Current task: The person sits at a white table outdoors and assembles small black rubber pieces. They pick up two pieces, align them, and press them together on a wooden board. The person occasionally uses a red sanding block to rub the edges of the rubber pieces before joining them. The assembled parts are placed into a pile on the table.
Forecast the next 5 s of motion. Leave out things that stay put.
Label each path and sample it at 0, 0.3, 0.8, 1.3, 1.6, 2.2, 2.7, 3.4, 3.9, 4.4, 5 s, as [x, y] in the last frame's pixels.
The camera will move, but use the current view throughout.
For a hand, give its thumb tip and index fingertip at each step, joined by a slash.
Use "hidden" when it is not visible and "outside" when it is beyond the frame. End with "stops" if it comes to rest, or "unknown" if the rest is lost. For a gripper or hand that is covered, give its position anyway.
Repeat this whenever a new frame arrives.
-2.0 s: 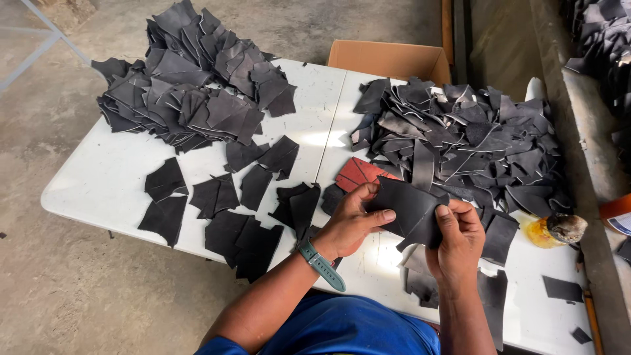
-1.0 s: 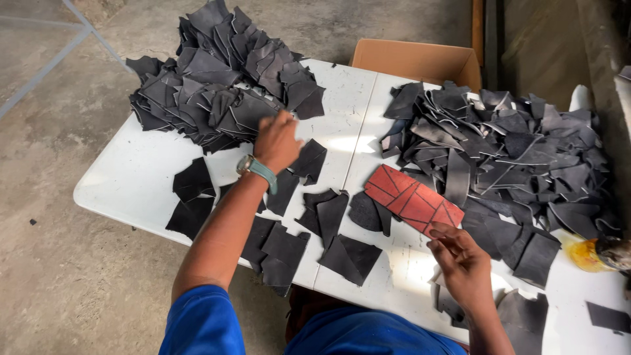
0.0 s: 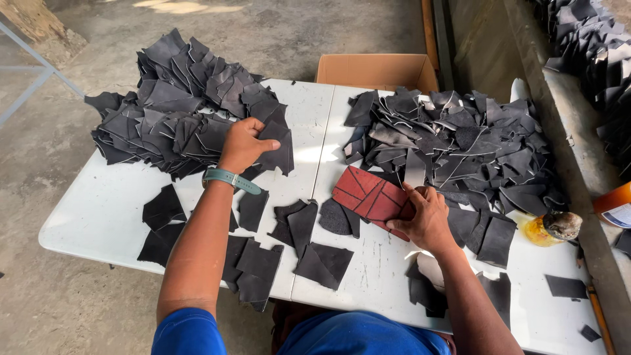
red and yellow rectangular board: [376, 200] [384, 211] [412, 210] [412, 210] [412, 210] [418, 203] [416, 211] [404, 215] [409, 216] [402, 223] [446, 241]
notched black rubber piece: [276, 147] [313, 163] [404, 221] [381, 204] [375, 197] [349, 194] [389, 184] [382, 190] [398, 204] stops
rounded black rubber piece: hidden hidden [412, 238] [488, 240] [442, 233] [443, 241] [427, 253] [431, 258] [427, 261] [417, 263] [424, 277]
left hand: [277, 144]/[269, 135] [313, 163]/[312, 151] [395, 219]/[394, 213] [370, 195]/[370, 193] [363, 188]/[362, 185] [334, 177]/[338, 174] [355, 177]/[363, 172] [361, 177]/[368, 176] [387, 191]/[391, 187] [395, 189]/[386, 183] [378, 188]/[368, 196]
right hand: [389, 225]/[405, 186] [398, 225]/[406, 194] [414, 234]/[397, 225] [495, 230]/[492, 212] [443, 214]/[435, 212] [423, 223]/[434, 216] [414, 233]/[419, 217] [409, 247]/[399, 219] [416, 244]/[392, 218] [400, 245]/[389, 223] [425, 238]/[399, 235]

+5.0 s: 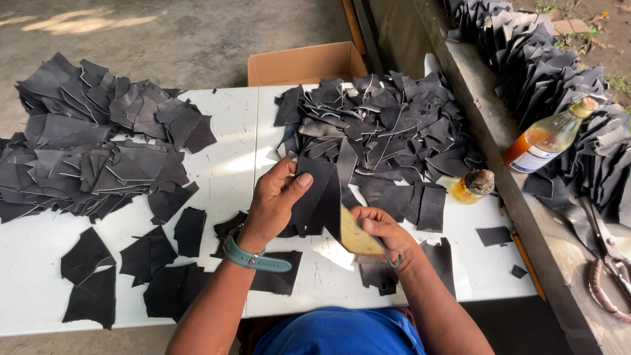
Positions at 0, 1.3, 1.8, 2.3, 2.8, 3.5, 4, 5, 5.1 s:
red and yellow rectangular board: [353, 227] [354, 213] [323, 200] [317, 200] [311, 192] [310, 199] [325, 209] stops
notched black rubber piece: [317, 196] [344, 215] [316, 206] [311, 203] [305, 196] [304, 201] [318, 210] stops
rounded black rubber piece: [376, 253] [391, 243] [382, 217] [407, 199] [402, 194] [379, 202] [353, 208] [346, 209] [344, 205]
left hand: [309, 179]/[302, 189] [337, 207]/[344, 205] [311, 201]/[316, 197] [303, 197]/[310, 194] [297, 188]/[306, 186] [299, 192]/[304, 187] [314, 203]/[321, 198] [314, 203]/[321, 199] [311, 199]/[318, 194]
right hand: [369, 216]/[347, 218] [366, 228]/[359, 217] [378, 217]/[374, 191] [408, 188]/[405, 176] [400, 190]/[398, 184] [379, 199]/[375, 191] [363, 204]/[363, 198] [355, 207]/[356, 198] [355, 209]/[355, 197]

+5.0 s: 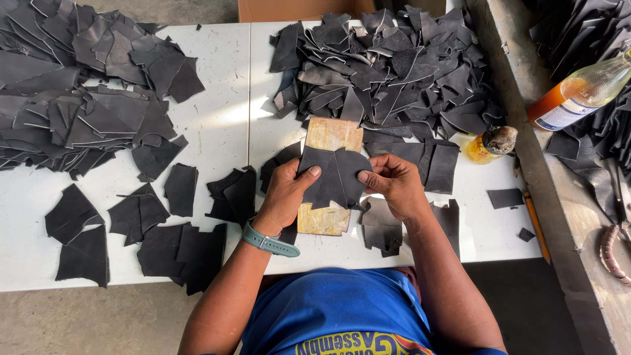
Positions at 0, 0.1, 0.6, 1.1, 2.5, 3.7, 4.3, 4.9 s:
red and yellow rectangular board: [329, 177] [326, 172] [316, 166] [325, 175] [332, 189] stops
notched black rubber piece: [321, 177] [318, 174] [309, 168] [319, 175] [333, 195] [343, 165] stops
rounded black rubber piece: [352, 176] [350, 171] [342, 165] [350, 174] [370, 199] [383, 183] [381, 192] [376, 183]
left hand: [317, 169]/[325, 165] [313, 165]/[321, 159] [303, 161]/[311, 154] [315, 168]/[317, 156] [346, 184]/[351, 171] [354, 185]/[350, 160] stops
right hand: [362, 174]/[363, 163] [362, 176]/[362, 162] [356, 199]/[355, 178] [363, 188]/[366, 172] [369, 183]/[366, 174] [373, 186]/[368, 175] [378, 194]/[368, 192] [371, 197]/[364, 194]

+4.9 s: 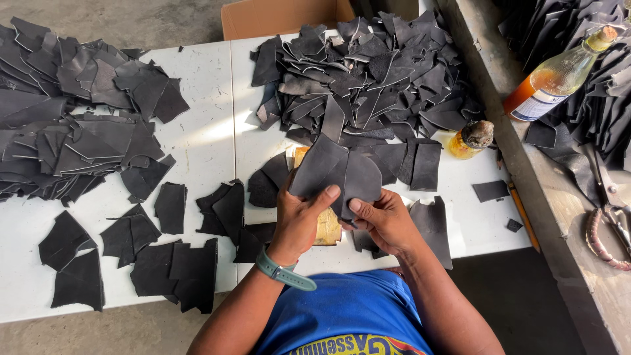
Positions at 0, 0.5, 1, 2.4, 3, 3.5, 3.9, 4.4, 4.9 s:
notched black rubber piece: [320, 170] [319, 165] [316, 162] [316, 167] [317, 187] [326, 191] [331, 194] [328, 191] [324, 185]
rounded black rubber piece: [361, 182] [364, 178] [360, 170] [361, 176] [356, 196] [354, 200] [363, 210] [359, 204] [354, 197]
left hand: [335, 188]/[327, 163] [337, 190]/[324, 158] [336, 199]/[319, 160] [333, 194]/[330, 174] [325, 193]/[334, 177] [336, 190]/[336, 180] [341, 187]/[342, 177] [343, 179]/[340, 172] [332, 172]/[331, 164]
right hand: [356, 196]/[350, 193] [355, 198]/[350, 197] [355, 203]/[357, 204] [351, 200]/[347, 194] [349, 214]/[344, 206] [347, 201]/[351, 194] [360, 189]/[357, 182] [359, 178]/[353, 181] [350, 181]/[351, 173]

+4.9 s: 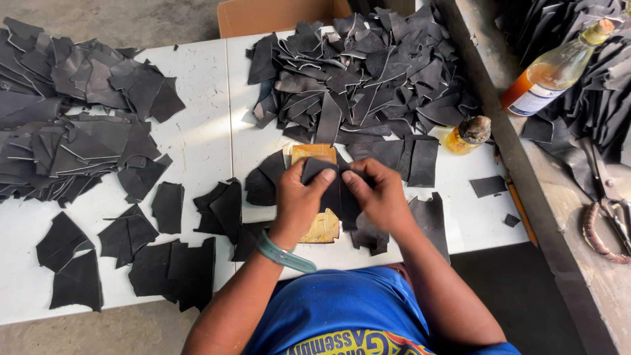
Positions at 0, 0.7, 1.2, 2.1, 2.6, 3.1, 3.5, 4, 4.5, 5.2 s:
notched black rubber piece: [321, 183] [301, 187] [300, 184] [301, 184] [301, 181] [300, 182] [301, 180] [300, 183] [308, 216] [302, 189]
rounded black rubber piece: [352, 195] [331, 189] [329, 185] [331, 185] [330, 181] [326, 183] [329, 180] [329, 183] [341, 214] [348, 181]
left hand: [330, 170]/[329, 162] [311, 201]/[297, 160] [315, 210]/[313, 181] [318, 208]/[314, 182] [317, 206]/[314, 180] [316, 203]/[307, 165] [318, 203]/[304, 161] [313, 195]/[299, 157] [325, 190]/[327, 180] [321, 195]/[321, 183]
right hand: [347, 179]/[348, 171] [335, 211]/[338, 183] [323, 223]/[325, 193] [319, 237]/[329, 195] [316, 224]/[330, 186] [324, 237]/[337, 182] [328, 238]/[336, 188] [344, 236]/[350, 194] [337, 188]/[337, 179] [343, 190]/[348, 176]

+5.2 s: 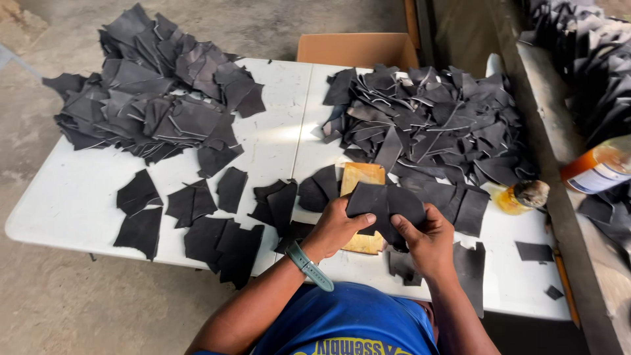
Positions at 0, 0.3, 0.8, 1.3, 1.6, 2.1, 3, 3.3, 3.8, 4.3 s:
notched black rubber piece: [368, 206] [245, 125] [171, 96] [229, 108] stops
rounded black rubber piece: [404, 211] [274, 137] [207, 117] [233, 124] stops
angular black rubber piece: [218, 159] [218, 159] [218, 159] [225, 153] [225, 156] [217, 157] [231, 164] [278, 156] [373, 206] [341, 186]
narrow black rubber piece: hidden hidden hidden hidden hidden hidden hidden hidden [398, 201] [416, 223]
left hand: [373, 218]/[374, 208] [257, 145]/[249, 138] [193, 128]/[166, 112] [227, 167]/[203, 160] [223, 169]/[198, 152] [207, 162]/[201, 156] [218, 159]/[219, 143] [265, 158]/[270, 147] [362, 213]/[367, 202] [339, 197]/[336, 184]
right hand: [393, 220]/[399, 208] [404, 221]/[414, 199] [391, 228]/[395, 214] [378, 230]/[382, 211] [373, 237]/[376, 211] [363, 244]/[366, 219] [361, 243]/[364, 221] [372, 239]/[375, 215] [385, 229]/[388, 199] [418, 211]/[416, 202]

